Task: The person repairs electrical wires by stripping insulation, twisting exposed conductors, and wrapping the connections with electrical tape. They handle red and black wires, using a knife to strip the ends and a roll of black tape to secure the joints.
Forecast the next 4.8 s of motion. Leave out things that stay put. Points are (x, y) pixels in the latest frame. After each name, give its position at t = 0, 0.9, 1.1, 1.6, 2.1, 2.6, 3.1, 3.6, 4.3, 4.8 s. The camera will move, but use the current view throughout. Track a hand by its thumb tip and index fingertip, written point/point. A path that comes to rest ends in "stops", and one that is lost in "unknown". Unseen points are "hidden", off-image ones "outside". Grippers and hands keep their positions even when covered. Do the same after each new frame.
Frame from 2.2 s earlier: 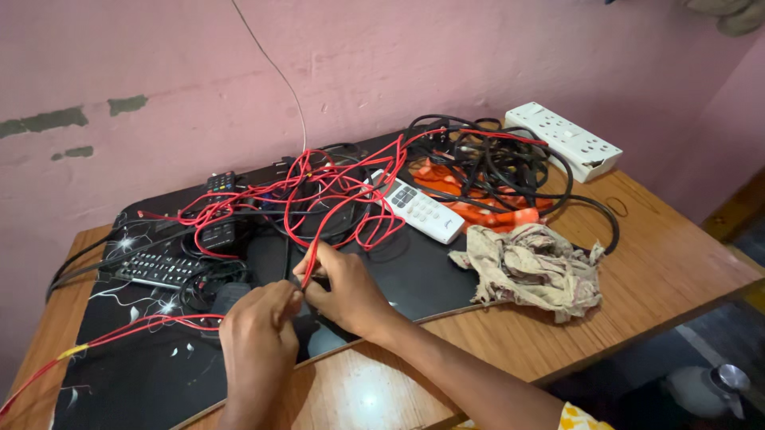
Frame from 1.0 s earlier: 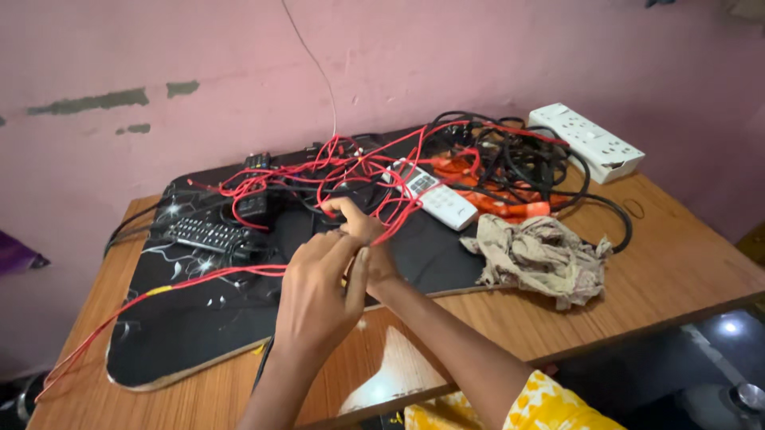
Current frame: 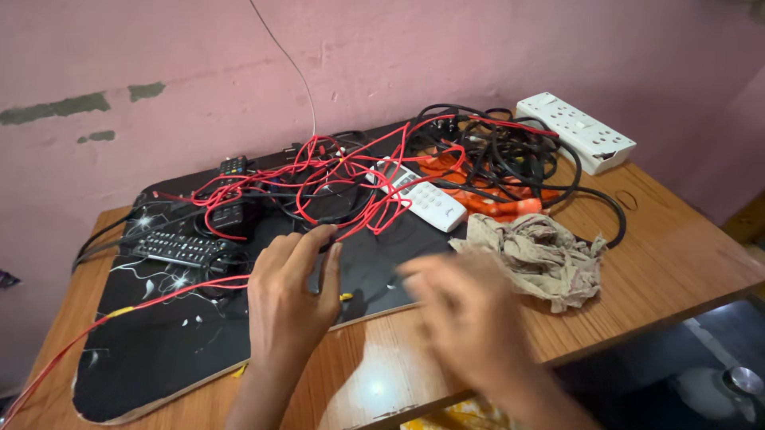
red electrical wire: (337, 240) (343, 246) (334, 247) (339, 251) (341, 253) (322, 253) (318, 252) (327, 245) (332, 253) (342, 234)
left hand: (336, 248)/(331, 229) (342, 254)/(324, 230) (337, 258)/(326, 237) (340, 272)/(336, 238) (331, 269)/(331, 246) (311, 258)/(310, 248) (309, 253)/(306, 246) (319, 273)/(317, 244) (318, 270)/(321, 244) (243, 273)/(239, 273)
right hand: (419, 279)/(413, 272) (401, 229)/(398, 218) (338, 234)/(343, 234) (348, 243)/(352, 239) (346, 244)/(352, 243) (335, 260)/(337, 251) (333, 263)/(325, 245) (340, 253)/(333, 243) (346, 259)/(342, 249) (351, 236)/(354, 224)

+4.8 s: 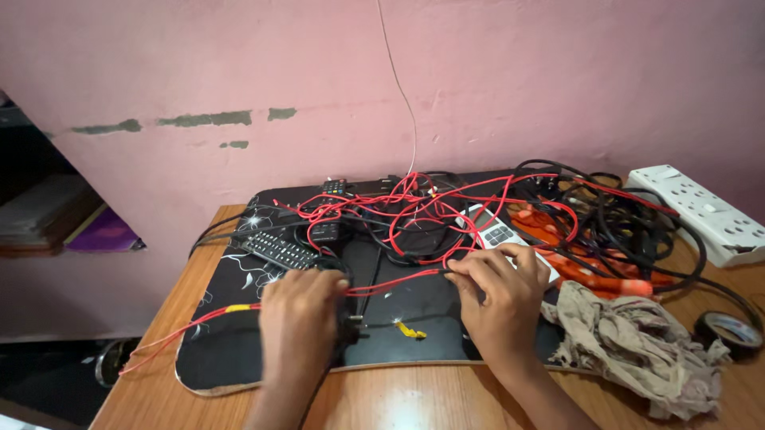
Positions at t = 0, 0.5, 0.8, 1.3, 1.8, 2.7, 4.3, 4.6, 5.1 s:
left hand: (341, 286)/(338, 285) (282, 300)/(274, 271) (220, 288)/(218, 268) (260, 318)/(258, 300) (231, 307)/(231, 301) (134, 364)/(131, 360) outside outside (277, 324)/(283, 305)
right hand: (449, 275)/(455, 265) (446, 276)/(452, 266) (440, 279)/(442, 271) (444, 277)/(449, 268) (440, 277)/(446, 268) (452, 267)/(463, 265) (487, 260)/(479, 259) (459, 272)/(459, 272) (453, 284)/(454, 259)

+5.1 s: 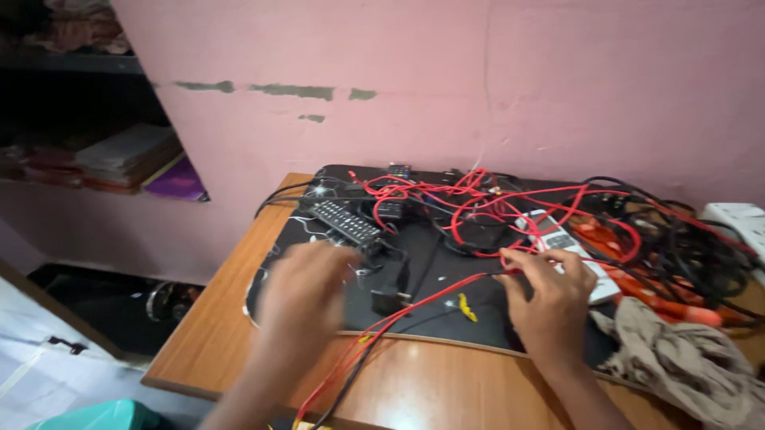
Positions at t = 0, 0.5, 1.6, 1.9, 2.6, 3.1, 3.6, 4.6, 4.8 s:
red electrical wire: (488, 275) (498, 273) (478, 267) (485, 272) (515, 248) (525, 213) (531, 218) (541, 249) (527, 252)
left hand: (337, 281)/(346, 264) (493, 268)/(483, 272) (316, 293)/(318, 286) (309, 309)/(309, 317) (363, 296)/(372, 292) (341, 232)/(352, 220) (389, 231)/(408, 211) (440, 257)/(437, 254) (414, 256)/(408, 253)
right hand: (499, 280)/(505, 255) (502, 273)/(511, 271) (494, 272)/(509, 266) (497, 275)/(511, 270) (535, 253)/(546, 251) (549, 216)/(546, 214) (553, 216)/(560, 211) (582, 234)/(575, 188) (569, 243)/(563, 194)

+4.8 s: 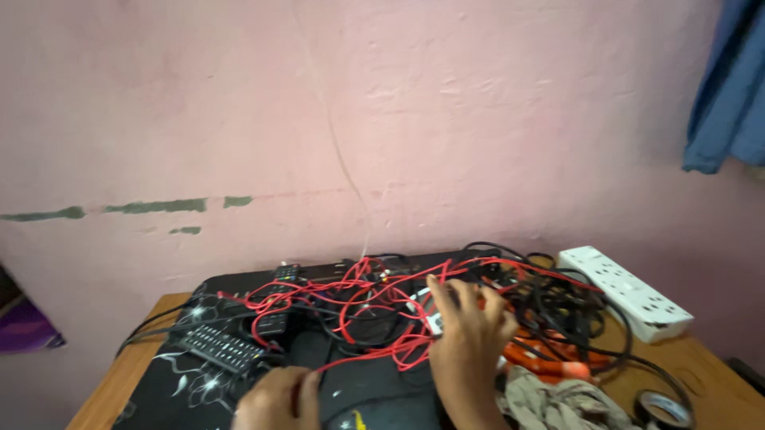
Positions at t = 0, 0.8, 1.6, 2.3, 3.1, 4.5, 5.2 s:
red electrical wire: (418, 342) (441, 391) (466, 403) (454, 395) (401, 419) (445, 397) (472, 397)
roll of black electrical tape: (661, 411) (667, 411) (492, 382) outside outside outside outside
left hand: (310, 372)/(303, 369) (326, 421)/(321, 427) (350, 429)/outside (341, 422)/(339, 423) (337, 429)/(341, 424) outside/(339, 419) outside/(341, 418)
right hand: (452, 324)/(434, 279) outside/(667, 407) (518, 404)/(513, 389) (382, 428)/(386, 415) outside outside/(342, 400) outside/(367, 425)

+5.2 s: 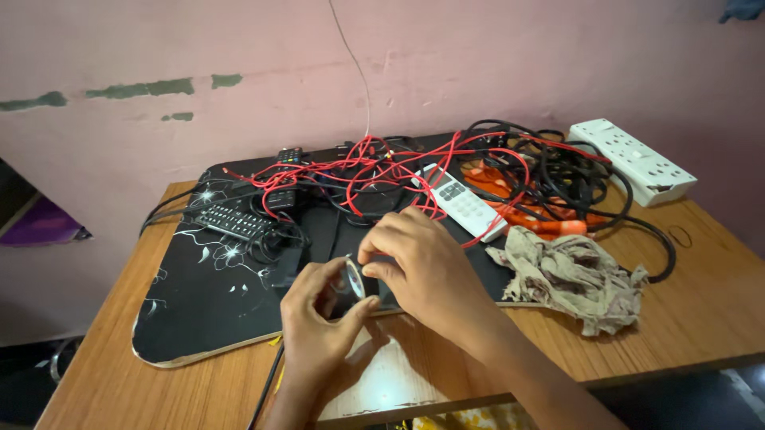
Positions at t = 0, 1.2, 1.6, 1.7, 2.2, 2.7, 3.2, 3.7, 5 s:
red electrical wire: (471, 242) (463, 248) (462, 244) (461, 243) (454, 243) (453, 245) (455, 240) (467, 235) (459, 245)
right hand: (364, 272)/(373, 260) (377, 270)/(385, 267) (370, 266)/(377, 258) (373, 264)/(381, 259) (359, 271)/(360, 252) (363, 275)/(371, 262) (373, 261)/(372, 254) (374, 261)/(376, 253) (368, 270)/(376, 263)

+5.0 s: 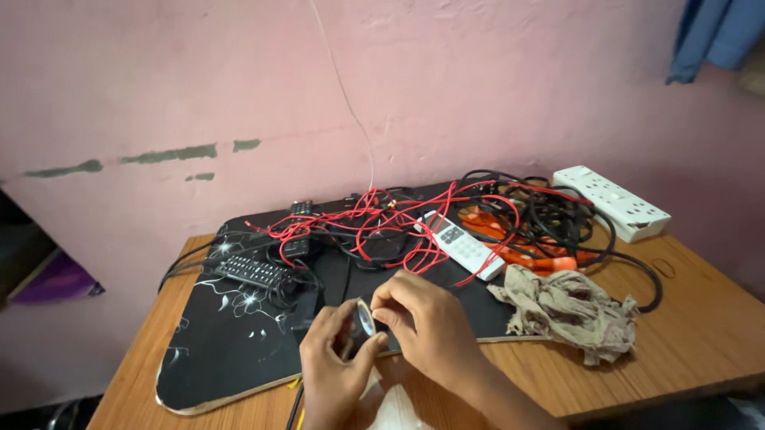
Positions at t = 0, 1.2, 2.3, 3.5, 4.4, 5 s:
red electrical wire: (460, 283) (465, 300) (449, 302) stops
roll of black electrical tape: (367, 319) (397, 329) (358, 347) (361, 337) (341, 312) (339, 306)
left hand: (384, 335)/(361, 302) (358, 320)/(359, 306) (336, 328)/(340, 324) (347, 317)/(344, 320) (330, 321)/(323, 312) (339, 331)/(338, 330)
right hand: (379, 309)/(386, 302) (401, 352)/(401, 336) (366, 369)/(367, 351) (368, 350)/(363, 331) (353, 329)/(341, 337) (357, 326)/(356, 319)

